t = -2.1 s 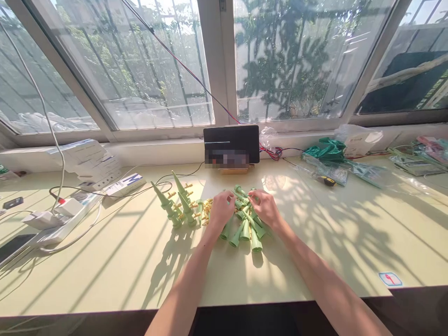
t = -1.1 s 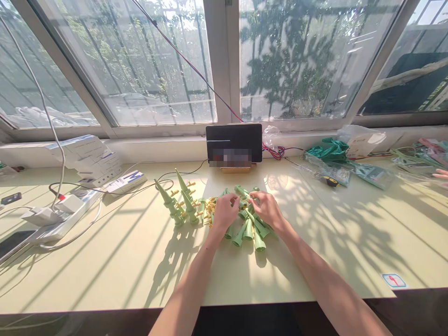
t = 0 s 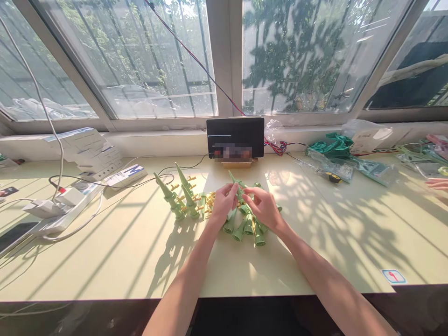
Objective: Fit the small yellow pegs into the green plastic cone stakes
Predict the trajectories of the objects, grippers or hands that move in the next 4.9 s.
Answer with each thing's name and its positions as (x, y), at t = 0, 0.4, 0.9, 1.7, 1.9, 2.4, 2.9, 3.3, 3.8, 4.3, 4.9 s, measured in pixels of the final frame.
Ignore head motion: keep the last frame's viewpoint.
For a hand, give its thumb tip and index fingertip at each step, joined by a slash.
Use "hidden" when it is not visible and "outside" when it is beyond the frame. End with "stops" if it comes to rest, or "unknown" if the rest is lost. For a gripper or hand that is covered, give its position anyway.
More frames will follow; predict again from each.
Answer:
left hand: (240, 183)/(242, 191) (240, 183)/(241, 191) (242, 185)/(239, 187) (237, 181)/(237, 183) (237, 181)/(238, 183) (238, 181)/(239, 183) (239, 182)/(239, 185) stops
right hand: (244, 195)/(242, 193) (242, 196)/(242, 192) (248, 190)/(246, 188) (248, 197)/(247, 195) (242, 209)/(240, 202) (242, 209)/(241, 203) (241, 209)/(240, 208) (242, 209)/(240, 210) (244, 210)/(245, 208) (243, 211)/(246, 210) (240, 205)/(242, 211)

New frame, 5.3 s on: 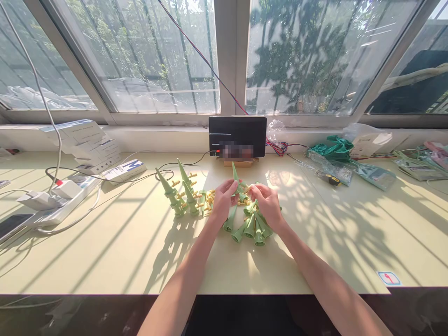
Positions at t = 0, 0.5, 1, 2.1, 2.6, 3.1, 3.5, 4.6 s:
green plastic cone stake: (237, 180) (238, 181) (241, 184) (241, 183) (242, 184) (242, 182) (243, 183) (246, 184)

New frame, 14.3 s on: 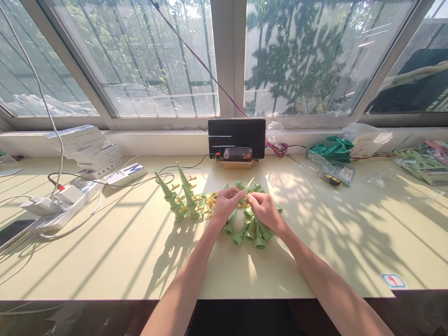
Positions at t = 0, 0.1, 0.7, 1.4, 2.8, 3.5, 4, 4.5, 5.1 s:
left hand: (247, 191)/(242, 200) (248, 190)/(244, 198) (249, 190)/(247, 194) (248, 191)/(245, 198) (248, 192)/(249, 199) (240, 196)/(238, 193) (239, 197)/(238, 194) (241, 193)/(242, 197) (241, 194)/(242, 198)
right hand: (248, 196)/(252, 208) (249, 195)/(253, 206) (250, 195)/(254, 205) (249, 195)/(254, 207) (244, 198)/(254, 207) (252, 191)/(257, 203) (253, 194)/(250, 194) (250, 194)/(249, 198) (250, 194)/(251, 200)

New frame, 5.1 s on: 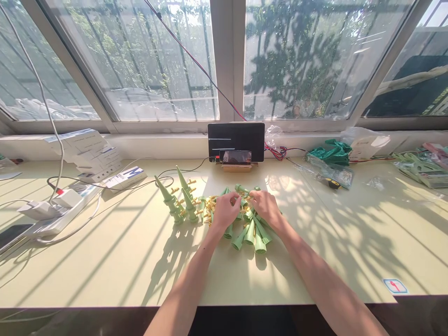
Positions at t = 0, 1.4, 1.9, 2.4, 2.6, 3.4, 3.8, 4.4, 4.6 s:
green plastic cone stake: hidden hidden hidden (237, 213) (237, 213) (237, 213) (235, 209) (228, 195) (228, 192)
left hand: (241, 197)/(242, 202) (243, 193)/(243, 195) (243, 193)/(241, 196) (241, 192)/(240, 198) (240, 193)/(240, 200) (240, 204)/(236, 213) (240, 203)/(235, 215) (232, 189)/(231, 195) (231, 188)/(231, 195)
right hand: (250, 198)/(250, 203) (248, 198)/(245, 192) (245, 201)/(242, 203) (254, 191)/(252, 199) (254, 190)/(253, 201) (252, 191)/(252, 201) (251, 192)/(251, 202) (252, 192)/(251, 197) (251, 194)/(250, 197)

